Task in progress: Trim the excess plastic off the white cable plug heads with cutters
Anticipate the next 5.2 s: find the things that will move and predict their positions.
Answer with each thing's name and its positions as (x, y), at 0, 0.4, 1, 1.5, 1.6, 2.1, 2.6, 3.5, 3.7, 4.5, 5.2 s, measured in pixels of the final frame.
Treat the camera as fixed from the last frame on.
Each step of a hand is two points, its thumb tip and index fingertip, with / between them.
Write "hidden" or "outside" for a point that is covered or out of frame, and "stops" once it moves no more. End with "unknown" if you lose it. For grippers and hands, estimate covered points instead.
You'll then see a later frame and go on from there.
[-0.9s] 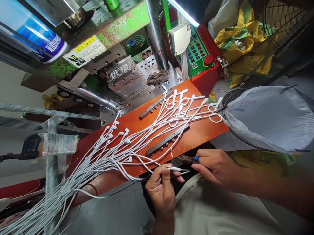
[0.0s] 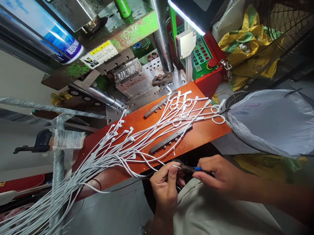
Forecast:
blue-handled cutters: (191, 170) (190, 164) (192, 162) (194, 167) (194, 167) (200, 167) (195, 167) (197, 185) (199, 195) (193, 172) (190, 174)
white cable with plug head: (175, 167) (175, 163) (176, 163) (180, 169) (179, 170) (180, 170) (179, 171) (175, 182) (176, 188) (176, 173) (174, 174)
left hand: (174, 166)/(180, 166) (172, 163)/(178, 161) (176, 168)/(176, 160) (179, 174)/(177, 168) (179, 175)/(177, 168) (176, 175)/(178, 168) (177, 172)/(181, 169) (178, 181)/(180, 195) (176, 187)/(181, 200) (169, 176)/(178, 185) (167, 174)/(175, 184)
right hand: (193, 173)/(207, 184) (194, 170)/(202, 174) (195, 167)/(203, 172) (197, 171)/(206, 177) (196, 172)/(206, 176) (202, 172)/(216, 174) (198, 173)/(210, 175) (198, 192)/(215, 199) (201, 202)/(219, 212) (198, 179)/(206, 182) (192, 179)/(206, 186)

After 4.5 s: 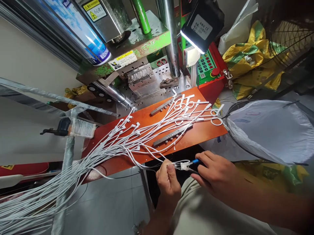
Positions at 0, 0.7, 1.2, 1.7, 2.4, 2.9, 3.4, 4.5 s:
blue-handled cutters: (189, 166) (187, 167) (187, 163) (189, 169) (198, 151) (192, 160) stops
white cable with plug head: (174, 165) (173, 165) (173, 162) (171, 163) (173, 158) (176, 159) (175, 157) (173, 157)
left hand: (168, 166)/(175, 176) (167, 164)/(173, 175) (168, 161)/(174, 171) (171, 162)/(174, 172) (173, 155)/(181, 163) (173, 157)/(181, 163) (172, 155)/(179, 162) (170, 152)/(175, 164)
right hand: (193, 171)/(201, 176) (188, 171)/(200, 179) (188, 169)/(197, 173) (188, 173)/(205, 185) (200, 160)/(204, 165) (194, 164)/(202, 168) (192, 163)/(200, 167) (193, 163)/(202, 170)

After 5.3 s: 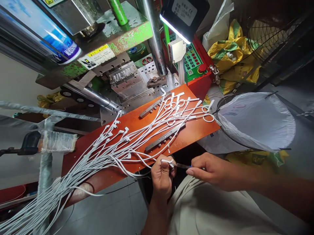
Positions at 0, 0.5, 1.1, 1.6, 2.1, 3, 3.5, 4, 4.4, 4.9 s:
blue-handled cutters: (186, 167) (186, 162) (186, 170) (185, 160) (186, 160) (183, 164) (186, 158) (183, 158) (181, 157) (183, 160)
white cable with plug head: (167, 162) (168, 162) (167, 162) (170, 162) (171, 162) (169, 161) (168, 155) (163, 165) (166, 160) (166, 158)
left hand: (165, 161)/(172, 170) (167, 162)/(174, 168) (166, 161)/(171, 170) (166, 157)/(170, 169) (170, 157)/(171, 171) (163, 156)/(168, 166) (171, 159)/(171, 172) (160, 173)/(166, 176) (166, 164)/(174, 172) (165, 164)/(176, 175)
right hand: (184, 170)/(202, 184) (187, 168)/(198, 172) (186, 169)/(206, 183) (186, 165)/(195, 165) (187, 164)/(199, 163) (183, 169)/(197, 179) (187, 164)/(198, 169) unknown

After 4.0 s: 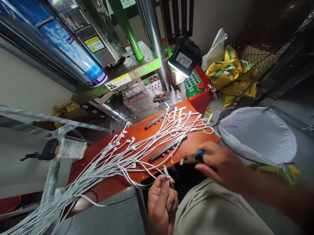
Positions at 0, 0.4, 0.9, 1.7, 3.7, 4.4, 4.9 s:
white cable with plug head: (167, 174) (170, 168) (170, 166) (170, 165) hidden hidden (174, 168)
left hand: (164, 180)/(169, 185) (169, 172)/(177, 181) (169, 171)/(178, 184) (168, 164)/(173, 175) (180, 165)/(187, 158) unknown

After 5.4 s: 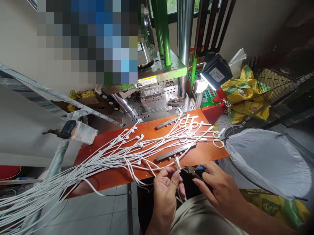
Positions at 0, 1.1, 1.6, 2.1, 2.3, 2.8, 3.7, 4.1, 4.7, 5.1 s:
blue-handled cutters: (195, 171) (193, 174) (204, 178) (206, 170) (201, 180) (199, 174) (198, 171) (194, 177) (190, 182) (191, 182)
white cable with plug head: (178, 165) (179, 166) (186, 175) (177, 178) (185, 182) (189, 188) (187, 185) (181, 189) (179, 186) (180, 189)
left hand: (180, 171)/(179, 176) (183, 170)/(180, 178) (181, 186)/(182, 200) (174, 178)/(179, 182) (183, 182)/(186, 187) (190, 189)/(192, 200) (182, 189)/(186, 194) (175, 187)/(177, 200) (174, 186)/(180, 194) (174, 188)/(180, 198)
right hand: (196, 178)/(202, 186) (193, 178)/(202, 190) (208, 177)/(217, 185) (200, 181)/(213, 186) (193, 183)/(199, 190) (190, 185)/(196, 190) (188, 183)/(195, 188) (196, 177)/(202, 197) (193, 188)/(204, 189) (194, 188)/(208, 187)

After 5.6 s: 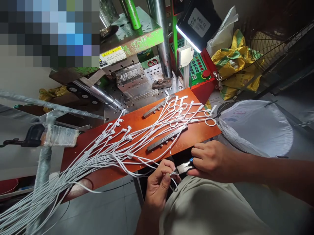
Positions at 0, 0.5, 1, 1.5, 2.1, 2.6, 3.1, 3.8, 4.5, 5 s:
blue-handled cutters: (186, 167) (186, 163) (185, 164) (186, 165) (187, 163) (185, 159) (188, 160) (187, 160) (189, 161) (190, 162)
white cable with plug head: (173, 174) (172, 169) (172, 167) (170, 167) (171, 163) (171, 160) (176, 163) (173, 161) (175, 161) (175, 164)
left hand: (168, 174)/(175, 181) (168, 173)/(174, 173) (169, 173)/(174, 169) (167, 173)/(173, 168) (169, 170)/(174, 162) (170, 167)/(174, 161) (175, 165)/(178, 167) (174, 165)/(176, 165) (176, 166)/(180, 168) (175, 165)/(178, 168)
right hand: (188, 172)/(202, 168) (188, 169)/(201, 166) (186, 168)/(199, 171) (187, 168)/(200, 173) (189, 166)/(201, 174) (188, 161)/(199, 169) (186, 166)/(194, 171) (189, 165)/(197, 166) (189, 164)/(201, 168) (191, 166)/(202, 171)

